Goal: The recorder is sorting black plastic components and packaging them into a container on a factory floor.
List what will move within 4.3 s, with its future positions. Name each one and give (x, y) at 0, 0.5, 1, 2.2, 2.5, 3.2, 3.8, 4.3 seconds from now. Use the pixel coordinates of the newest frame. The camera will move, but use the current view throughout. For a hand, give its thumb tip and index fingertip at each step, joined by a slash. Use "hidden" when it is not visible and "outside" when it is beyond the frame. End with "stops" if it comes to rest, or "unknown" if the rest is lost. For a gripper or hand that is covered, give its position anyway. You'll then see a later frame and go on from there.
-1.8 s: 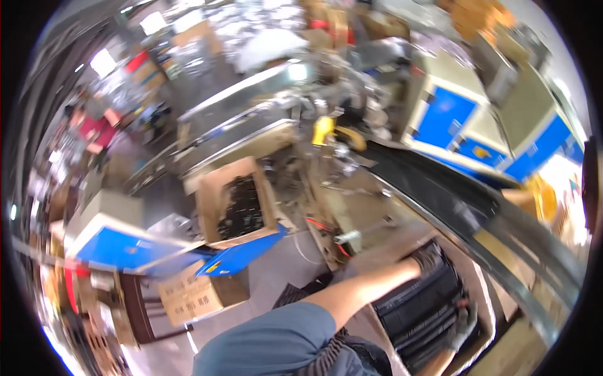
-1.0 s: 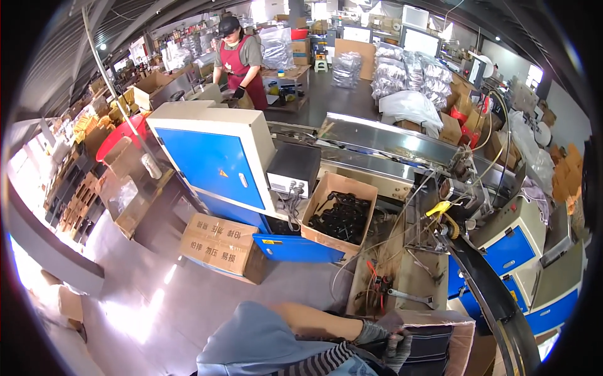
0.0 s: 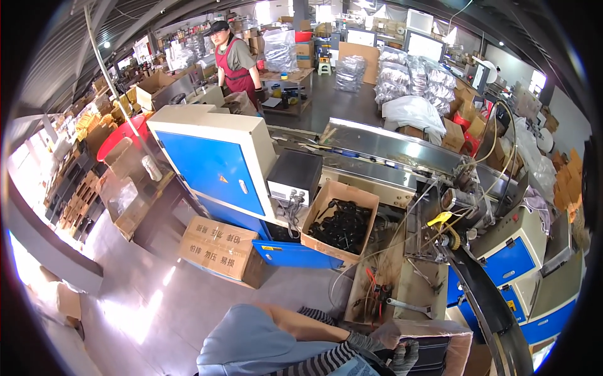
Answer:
stack of black plastic pieces: (383, 357) (384, 350) (393, 339) (490, 329) (485, 334) (491, 321) stops
stack of black plastic pieces: hidden hidden hidden (444, 356) (444, 356) (413, 354) stops
left hand: (401, 351)/(402, 354) (402, 343)/(403, 348) (396, 343)/(396, 346) (509, 321)/(509, 320) (494, 327)/(498, 324) (399, 362)/(415, 351) (400, 360)/(414, 350) (404, 358)/(414, 353)
right hand: (401, 345)/(403, 346) (406, 341)/(408, 338) (425, 332)/(426, 333) (506, 330)/(508, 331) (505, 329)/(507, 329) (439, 345)/(442, 345) (433, 343)/(436, 343) (419, 350)/(447, 339)

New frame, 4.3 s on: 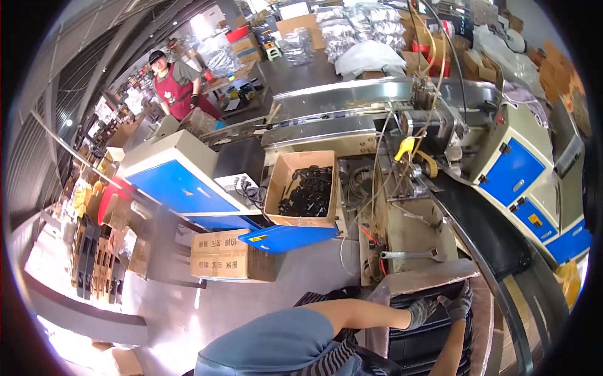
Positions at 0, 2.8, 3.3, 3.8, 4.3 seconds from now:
stack of black plastic pieces: (435, 305) (535, 302) (528, 294) (520, 279) (531, 289)
right hand: (439, 300)/(468, 280) (557, 275)/(553, 271) (532, 315)/(540, 308) (532, 280)/(539, 280) (516, 260)/(518, 260)

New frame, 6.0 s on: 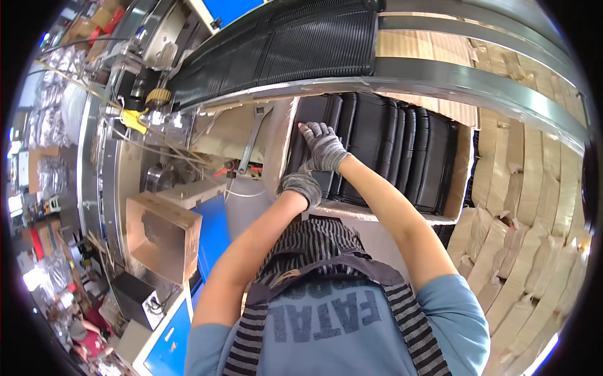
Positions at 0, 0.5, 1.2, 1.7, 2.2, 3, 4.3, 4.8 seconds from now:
stack of black plastic pieces: (316, 169) (313, 167) (370, 188) (458, 7) (452, 28) (454, 35) stops
stack of black plastic pieces: hidden hidden hidden (311, 209) (311, 209) (303, 190) hidden (488, 37)
left hand: (310, 192)/(307, 190) (311, 188)/(305, 184) (352, 253)/(357, 144) unknown
right hand: (304, 164)/(304, 123) (300, 165)/(306, 121) (364, 190)/(368, 105) outside (481, 43)/(471, 32) (313, 183)/(315, 164) unknown

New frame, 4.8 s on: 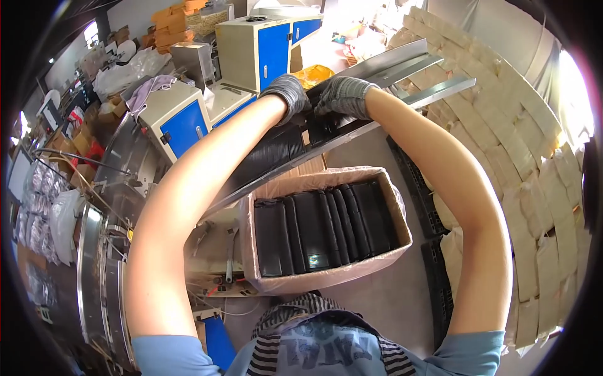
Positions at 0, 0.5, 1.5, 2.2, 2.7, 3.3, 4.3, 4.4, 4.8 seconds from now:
stack of black plastic pieces: (320, 120) (314, 129) (307, 130) (306, 131) (305, 134) hidden hidden hidden hidden
left hand: (298, 109)/(298, 106) (295, 151)/(293, 135) (298, 157)/(293, 137) (295, 157)/(292, 137) (292, 162)/(287, 140) (315, 201)/(309, 193) (319, 223)/(320, 194) stops
right hand: (320, 115)/(307, 108) (325, 121)/(321, 119) (325, 114)/(331, 114) (319, 107)/(329, 110) (310, 114)/(317, 122) (325, 234)/(328, 220) (324, 232)/(325, 227) stops

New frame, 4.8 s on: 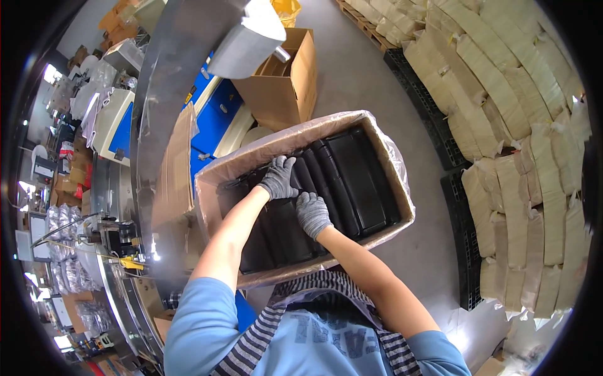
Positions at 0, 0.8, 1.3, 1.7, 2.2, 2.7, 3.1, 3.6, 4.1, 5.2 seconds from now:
stack of black plastic pieces: (298, 183) (85, 142) (222, 60) (200, 88) (145, 120) (145, 120) (145, 120) (145, 120) hidden hidden
stack of black plastic pieces: hidden (297, 239) (297, 239) (297, 239) (297, 239) (316, 229) (314, 229) (304, 224) outside hidden

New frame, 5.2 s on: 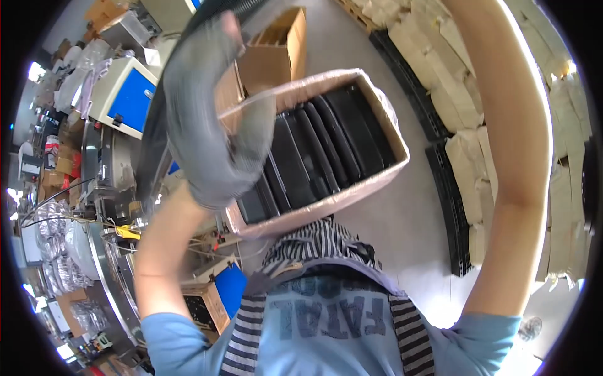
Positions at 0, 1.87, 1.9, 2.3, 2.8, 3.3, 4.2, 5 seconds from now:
left hand: (269, 97)/(254, 51) outside outside outside outside outside (309, 9)/outside (343, 107)/(335, 96)
right hand: outside outside outside outside outside outside outside (360, 135)/(360, 127)

